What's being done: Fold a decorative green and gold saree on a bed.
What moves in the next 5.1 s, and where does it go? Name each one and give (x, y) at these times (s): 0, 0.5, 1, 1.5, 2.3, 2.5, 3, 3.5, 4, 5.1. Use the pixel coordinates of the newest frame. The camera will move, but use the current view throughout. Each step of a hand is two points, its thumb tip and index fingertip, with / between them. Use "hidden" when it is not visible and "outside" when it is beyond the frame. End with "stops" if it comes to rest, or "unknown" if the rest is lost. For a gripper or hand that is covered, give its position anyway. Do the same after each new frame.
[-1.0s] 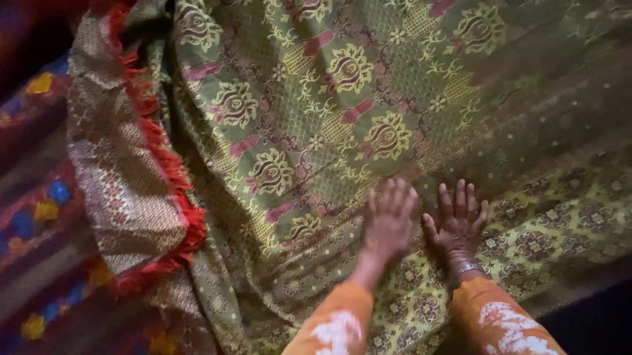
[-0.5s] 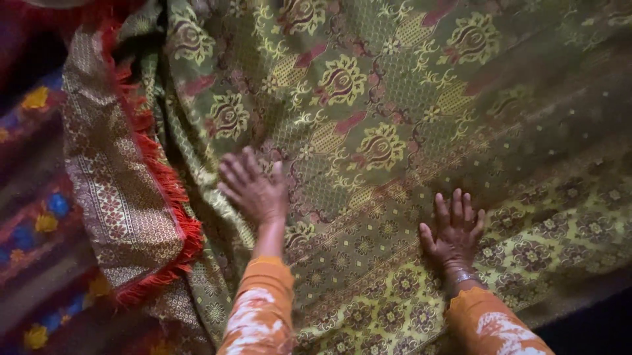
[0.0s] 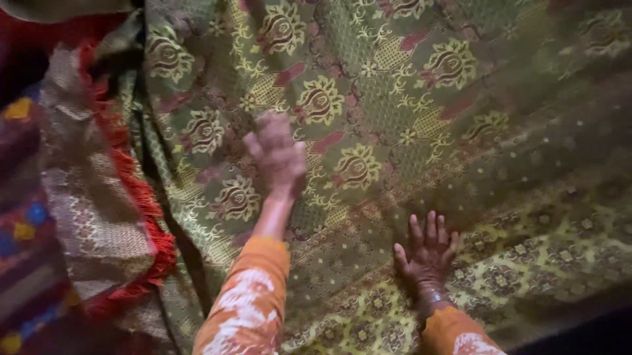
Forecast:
green and gold saree with red fringe: (341, 182) (345, 186) (350, 172) (349, 181) (354, 188) (353, 184) (354, 182) (356, 182) (388, 176) (442, 178)
left hand: (280, 150)/(281, 119) (277, 161)/(246, 145) (322, 153)/(309, 126) (270, 148)/(240, 133) (405, 146)/(382, 126) (465, 165)/(453, 141) (479, 177)/(469, 148) (482, 181)/(470, 150) (536, 127)/(522, 107) (619, 138)/(615, 132)
right hand: (397, 248)/(415, 220) (401, 246)/(420, 217) (340, 157)/(335, 126) (408, 115)/(424, 81) (499, 105)/(525, 70) (465, 150)/(468, 120) (613, 140)/outside (605, 145)/outside (617, 139)/outside outside

